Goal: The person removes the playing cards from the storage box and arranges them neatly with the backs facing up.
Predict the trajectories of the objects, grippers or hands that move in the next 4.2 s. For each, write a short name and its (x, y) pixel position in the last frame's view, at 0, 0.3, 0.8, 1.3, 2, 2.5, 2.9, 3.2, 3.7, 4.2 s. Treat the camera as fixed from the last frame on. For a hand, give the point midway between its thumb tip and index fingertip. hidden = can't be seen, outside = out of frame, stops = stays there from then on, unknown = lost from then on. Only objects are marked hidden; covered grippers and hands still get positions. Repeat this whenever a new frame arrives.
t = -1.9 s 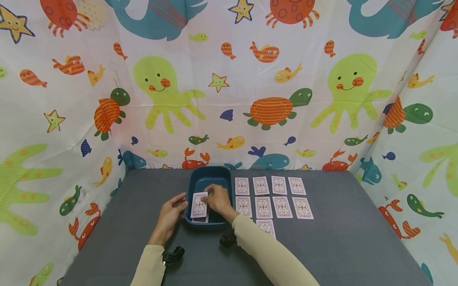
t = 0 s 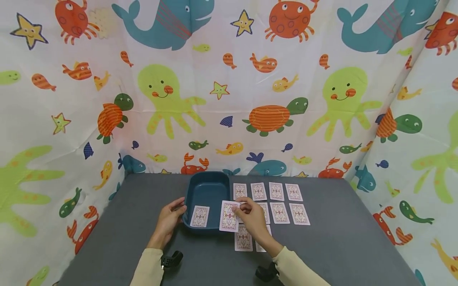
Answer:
pink patterned playing card: (230, 216) (238, 218) (252, 224) (266, 230) (280, 232) (284, 234) stops
right hand: (235, 203) (244, 205) (257, 211) (269, 216) (283, 220) (288, 222) (288, 224) (288, 225) (288, 226) (288, 221)

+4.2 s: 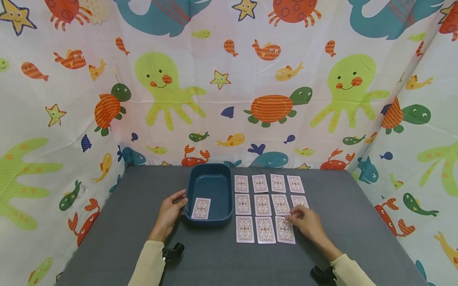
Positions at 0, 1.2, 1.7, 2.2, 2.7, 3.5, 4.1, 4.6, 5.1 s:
right hand: (289, 214) (266, 193) (247, 191) (228, 191) (213, 191) (205, 193) (206, 197) (207, 201) (207, 203)

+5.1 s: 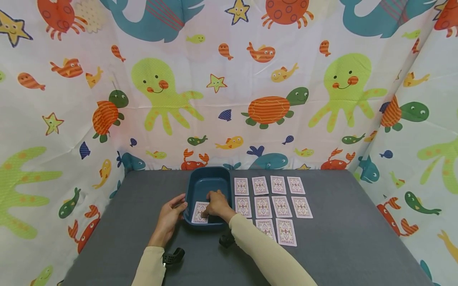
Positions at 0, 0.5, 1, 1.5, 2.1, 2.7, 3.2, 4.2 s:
pink patterned playing card: (200, 212) (200, 213) (200, 210) (200, 202) (200, 196) (203, 200) (215, 204) (251, 216)
right hand: (207, 206) (208, 209) (205, 201) (206, 192) (207, 185) (210, 188) (222, 191) (256, 202)

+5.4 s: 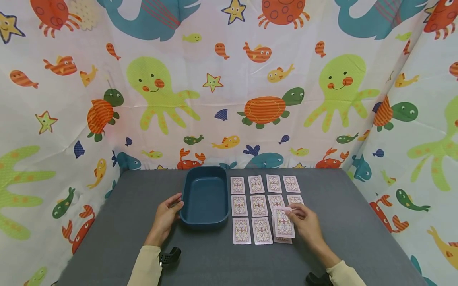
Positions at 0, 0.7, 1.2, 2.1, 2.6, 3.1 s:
pink patterned playing card: (284, 222) (298, 226) (302, 227) stops
right hand: (288, 208) (301, 211) (305, 214) (304, 217) (306, 215) (303, 206)

